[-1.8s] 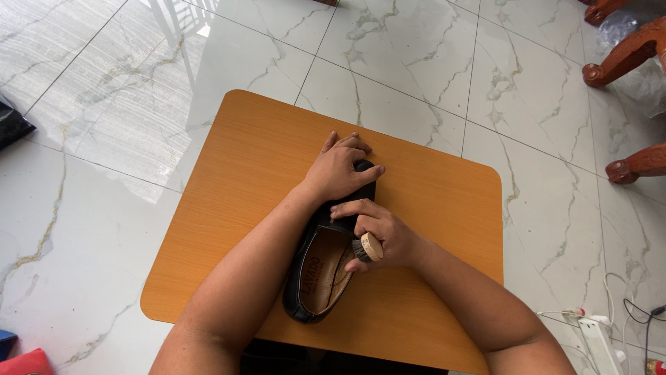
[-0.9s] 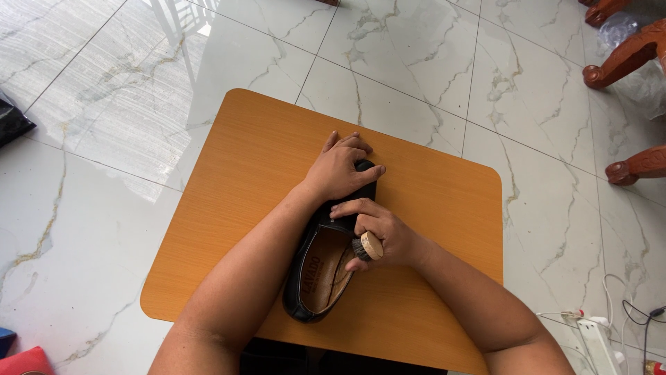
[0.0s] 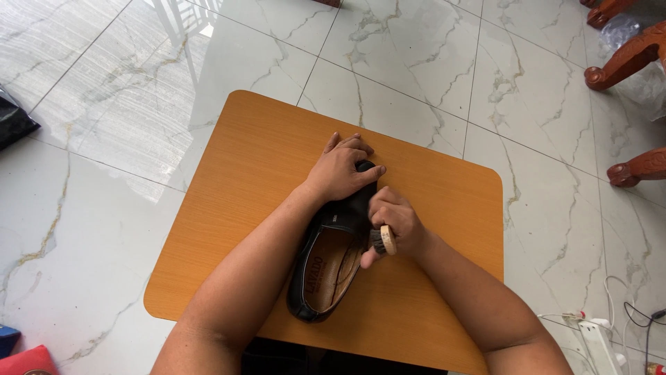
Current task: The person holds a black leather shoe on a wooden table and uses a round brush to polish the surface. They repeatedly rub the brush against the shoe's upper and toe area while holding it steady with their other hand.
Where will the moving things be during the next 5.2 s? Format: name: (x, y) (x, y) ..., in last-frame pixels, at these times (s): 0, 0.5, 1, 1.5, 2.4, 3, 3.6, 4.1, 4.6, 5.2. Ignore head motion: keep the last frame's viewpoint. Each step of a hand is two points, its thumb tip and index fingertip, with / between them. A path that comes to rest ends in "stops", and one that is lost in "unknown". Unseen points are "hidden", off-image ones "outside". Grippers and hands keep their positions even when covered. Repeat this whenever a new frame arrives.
round wooden shoe brush: (384, 240) (374, 193) (357, 204) (355, 237) (359, 216) (385, 171) (363, 219) (366, 238) (377, 208) (365, 238)
left hand: (382, 169)/(367, 171) (382, 161)/(368, 170) (372, 146)/(369, 166) (378, 151)/(370, 168) (377, 154)/(370, 170) (380, 156)/(368, 170) stops
right hand: (361, 266)/(381, 232) (365, 195)/(380, 187) (360, 212)/(365, 202) (370, 233)/(355, 241) (369, 193)/(376, 208) (399, 158)/(401, 183) (366, 198)/(378, 215) (365, 220)/(380, 231) (382, 193)/(389, 204) (364, 221)/(381, 231)

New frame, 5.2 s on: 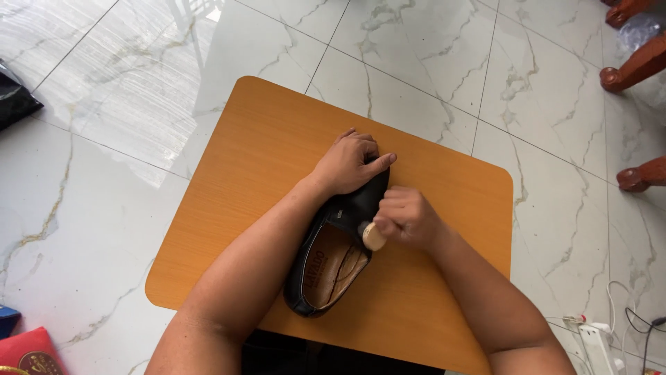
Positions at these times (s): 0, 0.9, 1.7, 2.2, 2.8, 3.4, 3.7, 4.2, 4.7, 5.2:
black leather shoe: (336, 234) (337, 236) (346, 238) (395, 252) (348, 228) (345, 233) (341, 228) (342, 238) stops
round wooden shoe brush: (373, 235) (385, 209) (390, 215) (439, 192) (389, 165) (392, 169) (389, 180) (383, 192) stops
left hand: (394, 153)/(373, 169) (394, 157)/(371, 170) (399, 163)/(379, 170) (434, 174)/(416, 184) (386, 145)/(381, 159) (389, 143)/(383, 159) (388, 143)/(382, 150) (390, 159)/(384, 167) stops
right hand: (373, 218)/(389, 229) (388, 197)/(393, 203) (393, 201)/(400, 207) (448, 175)/(451, 195) (403, 154)/(401, 178) (404, 154)/(395, 170) (404, 162)/(392, 179) (390, 173)/(390, 193) stops

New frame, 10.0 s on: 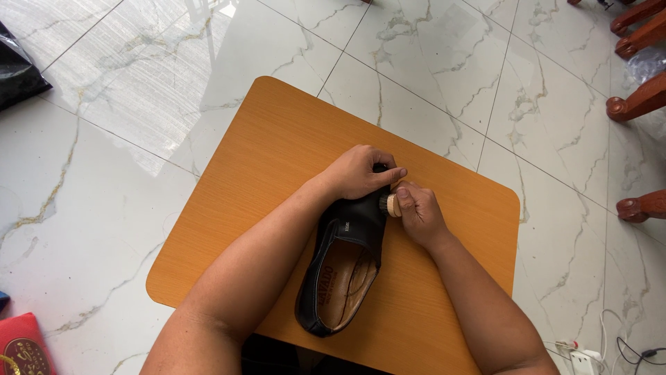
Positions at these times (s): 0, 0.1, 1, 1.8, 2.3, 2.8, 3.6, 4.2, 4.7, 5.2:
round wooden shoe brush: (391, 205) (391, 205) (392, 205) (391, 204) (391, 208) (401, 198) (405, 183) (382, 219) (401, 196) (384, 218)
right hand: (401, 186)/(397, 209) (401, 187)/(397, 210) (401, 186)/(398, 209) (401, 188)/(398, 210) (401, 190)/(399, 210) (406, 180)/(405, 202) (415, 166)/(411, 177) (381, 205)/(396, 218) (407, 180)/(416, 196) (384, 207)/(397, 216)

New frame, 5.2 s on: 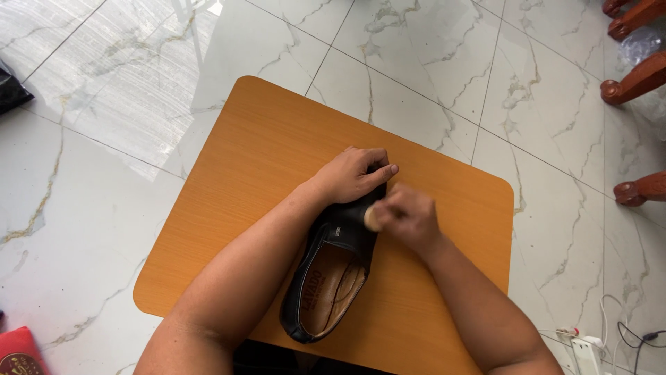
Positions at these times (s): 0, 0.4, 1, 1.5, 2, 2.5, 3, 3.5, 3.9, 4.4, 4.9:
round wooden shoe brush: (374, 217) (371, 217) (392, 183) (404, 172) (401, 166) (397, 173) (394, 174) (393, 174) (390, 180) (368, 212) (373, 210)
left hand: (395, 166)/(384, 178) (396, 165)/(383, 176) (392, 161)/(382, 176) (389, 166)/(382, 177) (386, 167)/(385, 175) (385, 167)/(383, 174) (384, 164)/(384, 173) (383, 162)/(384, 172) (380, 154)/(387, 162) (390, 157)/(383, 168) (391, 155)/(386, 170)
right hand: (373, 205)/(387, 214) (368, 211)/(382, 214) (401, 168)/(406, 185) (422, 159)/(416, 173) (401, 170)/(412, 160) (391, 181)/(407, 172) (393, 182)/(406, 172) (409, 168)/(395, 159) (405, 171)/(392, 184) (366, 209)/(384, 199) (373, 208)/(387, 200)

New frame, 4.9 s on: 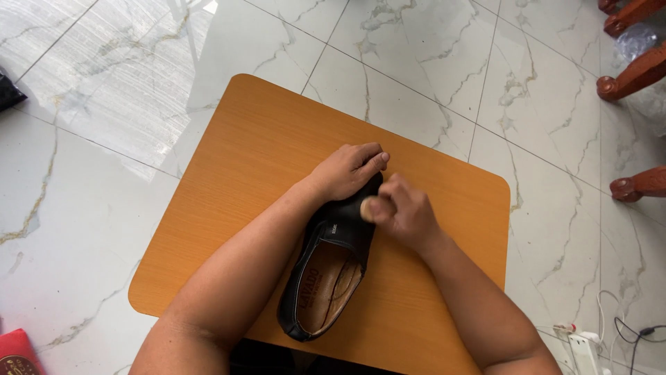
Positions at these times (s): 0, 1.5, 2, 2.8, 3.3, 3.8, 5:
round wooden shoe brush: (369, 208) (378, 198) (384, 189) (371, 208) stops
right hand: (370, 206)/(384, 198) (375, 197)/(390, 190) (387, 183)/(396, 184) (372, 200)/(381, 197) stops

